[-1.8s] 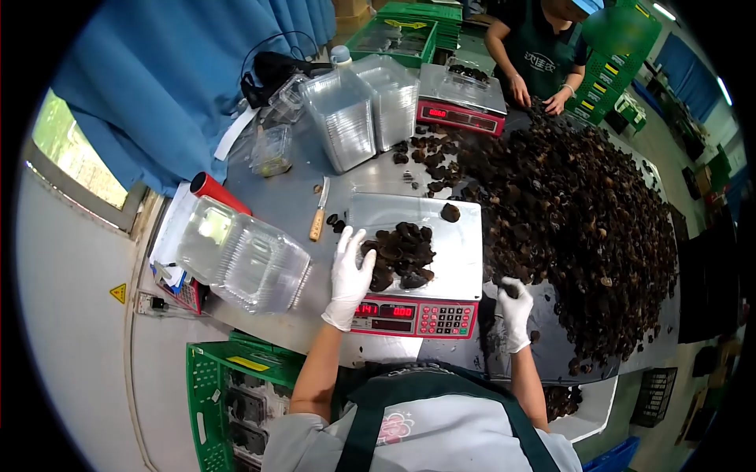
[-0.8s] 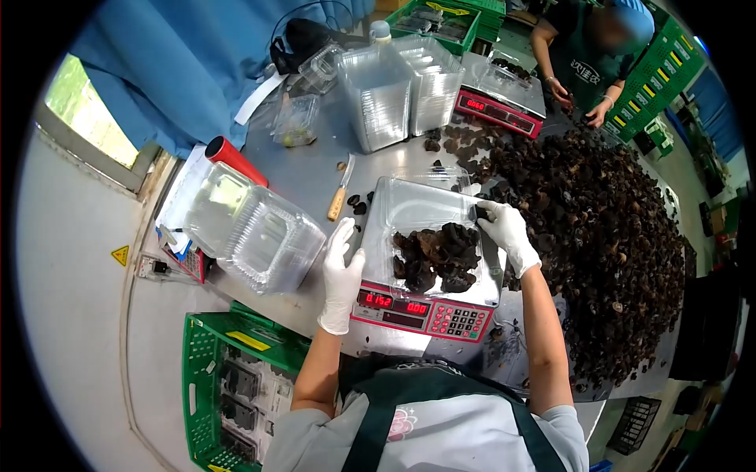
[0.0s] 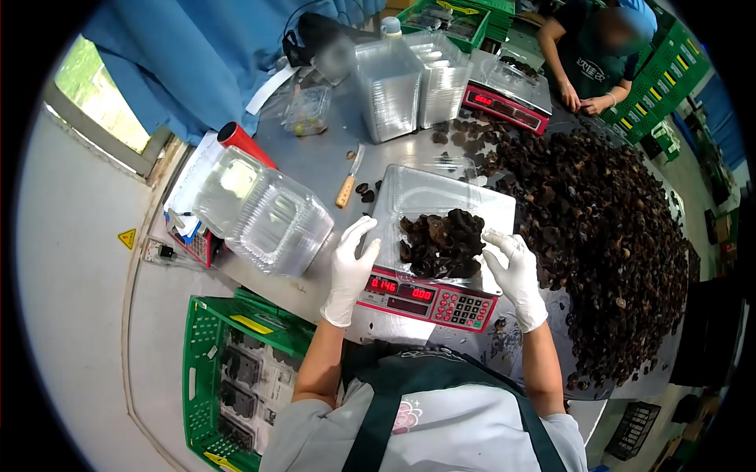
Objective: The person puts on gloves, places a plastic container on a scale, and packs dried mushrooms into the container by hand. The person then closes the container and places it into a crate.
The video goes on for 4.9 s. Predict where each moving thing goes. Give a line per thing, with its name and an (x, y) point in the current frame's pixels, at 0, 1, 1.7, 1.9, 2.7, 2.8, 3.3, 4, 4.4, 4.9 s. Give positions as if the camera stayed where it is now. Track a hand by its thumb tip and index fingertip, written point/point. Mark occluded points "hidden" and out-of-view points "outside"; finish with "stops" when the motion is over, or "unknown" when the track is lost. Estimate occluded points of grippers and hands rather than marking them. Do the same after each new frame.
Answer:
left hand: (376, 243)/(372, 223) (420, 266)/(415, 258) (376, 256)/(374, 239) (362, 246)/(361, 233) (392, 251)/(393, 239) (392, 251)/(393, 239) (386, 247)/(387, 237) (407, 257)/(400, 231) (393, 270)/(384, 241) (368, 213)/(359, 195)
right hand: (485, 254)/(485, 236) (471, 277)/(470, 265) (574, 352)/(576, 346) (579, 384)/(588, 381) (534, 272)/(537, 267) (539, 280)/(539, 277) (550, 239)/(565, 230) (460, 259)/(447, 230) (461, 277)/(460, 238) (515, 260)/(519, 241)

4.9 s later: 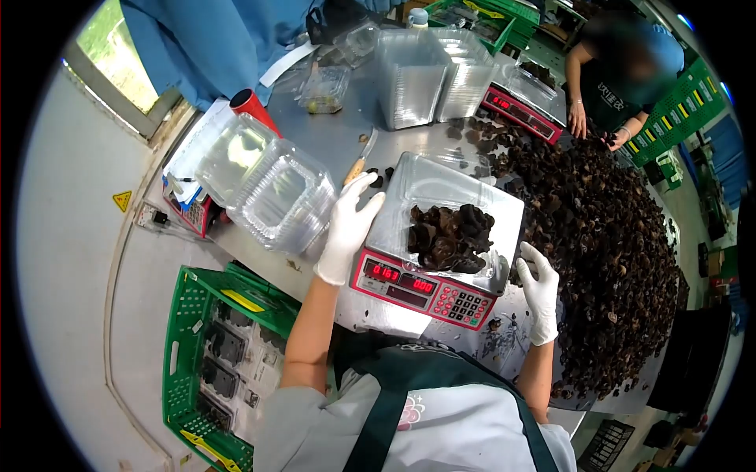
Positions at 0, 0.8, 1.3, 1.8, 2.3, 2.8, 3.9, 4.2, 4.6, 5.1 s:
left hand: (382, 197)/(375, 177) (422, 173)/(415, 158) (425, 173)/(417, 158) (422, 175)/(415, 162) (417, 177)/(411, 163) (415, 180)/(411, 166) (395, 174)/(395, 164) (410, 149)/(413, 143) (419, 239)/(418, 217) (407, 263)/(406, 257)
right hand: (521, 261)/(526, 244) (544, 267)/(556, 258) (528, 240)/(533, 232) (525, 233)/(531, 230) (548, 246)/(545, 245) (474, 262)/(477, 253) (516, 266)/(518, 256) (520, 266)/(521, 254) (514, 263)/(515, 251) (490, 274)/(489, 272)

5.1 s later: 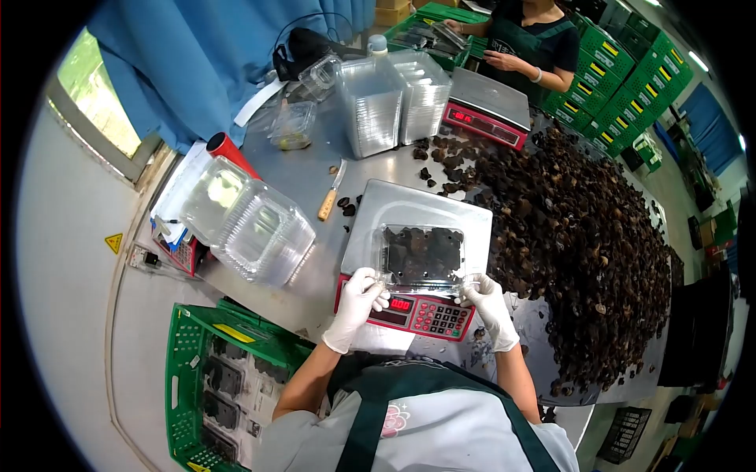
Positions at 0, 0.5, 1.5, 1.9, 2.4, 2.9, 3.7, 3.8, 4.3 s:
clear plastic clamshell container: (422, 258) (418, 306) (313, 354) (249, 400) (258, 416) hidden hidden hidden hidden
clear plastic clamshell container: (263, 234) (263, 234) (263, 234) (263, 234) (263, 234) (274, 238) (301, 227) (377, 233) (417, 256)
left hand: (381, 283)/(380, 278) (382, 304)/(371, 282) (273, 373)/(294, 339) (231, 395)/(239, 397) (213, 348)/(210, 346) (271, 258)/(269, 249) (334, 255)/(325, 251) (392, 273)/(389, 270) (477, 340)/(482, 324)
right hand: (462, 284)/(462, 283) (470, 302)/(470, 295) (373, 377)/(367, 362) (371, 378)/(370, 373) (384, 366)/(384, 362) (427, 363)/(428, 355) (507, 389)/(518, 382) (508, 386)/(525, 374) (515, 338)/(523, 330)

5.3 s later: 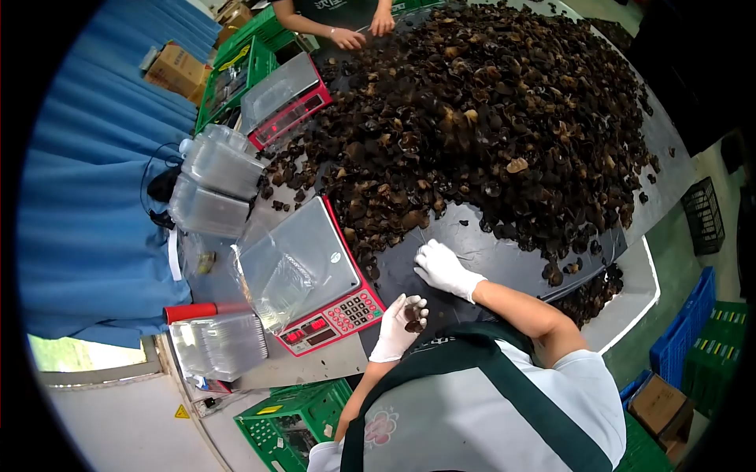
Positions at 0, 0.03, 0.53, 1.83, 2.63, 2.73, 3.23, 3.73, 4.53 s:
left hand: (403, 296)/(415, 300) (401, 296)/(413, 301) (402, 293)/(414, 294) (412, 265)/(402, 251) (416, 248)/(406, 227) (407, 258)/(397, 237) (443, 249)/(431, 210) (440, 307)/(436, 282) (436, 280)/(435, 274)
right hand: (419, 270)/(421, 262) (422, 275)/(424, 268) (495, 283)/(497, 271) (526, 176)/(544, 154) (417, 258)/(413, 231) (420, 281)/(413, 256) (500, 203)/(512, 179) (454, 302)/(455, 285) (463, 303)/(467, 292)

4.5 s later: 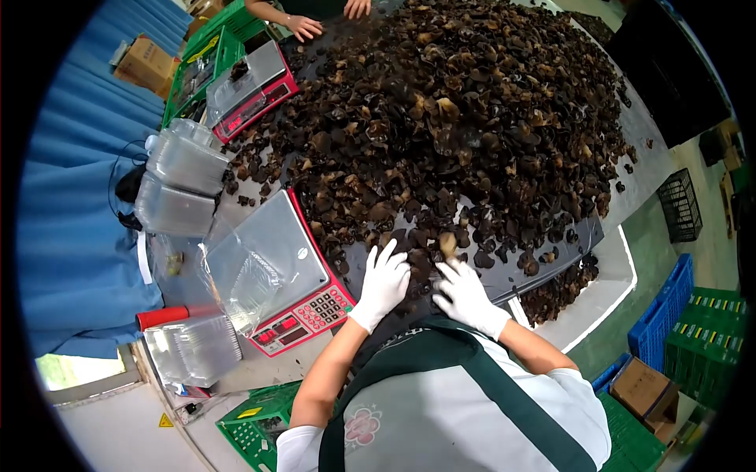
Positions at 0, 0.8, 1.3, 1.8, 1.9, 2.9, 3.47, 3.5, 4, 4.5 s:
handful of dark dried mushrooms: hidden (418, 287) (416, 293) (418, 292) (418, 292) (395, 256) (403, 260) (402, 259) (344, 249) (251, 279)
left hand: (408, 273)/(407, 267) (408, 294)/(409, 270) (389, 289)/(368, 259) (407, 318)/(381, 278) (406, 321)/(379, 282) (398, 278)/(356, 240) (410, 280)/(392, 251) (408, 279)/(390, 249) (340, 279)/(305, 243) (245, 302)/(220, 285)
right hand: (437, 296)/(441, 284) (434, 304)/(433, 292) (470, 265)/(477, 236) (455, 304)/(453, 274) (465, 295)/(467, 261) (410, 281)/(409, 233) (413, 281)/(403, 243) (412, 279)/(401, 241) (348, 273)/(326, 232) (253, 293)/(239, 276)

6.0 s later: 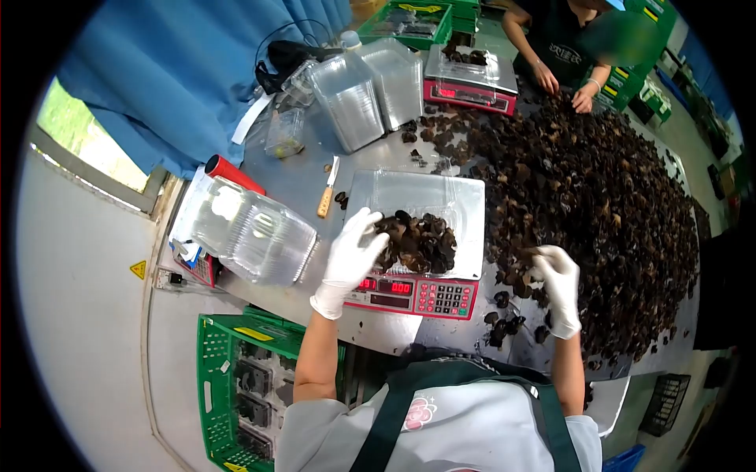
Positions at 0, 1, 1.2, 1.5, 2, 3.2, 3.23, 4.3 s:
left hand: (383, 239)/(375, 216) (478, 293)/(484, 276) (461, 291)/(465, 280) (443, 269)/(447, 252) (525, 340)/(529, 330) (522, 331)/(532, 302) (521, 333)/(530, 308) (513, 258)/(514, 250)
right hand: (539, 259)/(537, 254) (507, 340)/(527, 319) (519, 340)/(527, 329) (529, 334)/(534, 325) (539, 349)/(534, 330) (537, 331)/(552, 311) (535, 333)/(549, 314) (552, 331)/(558, 316)

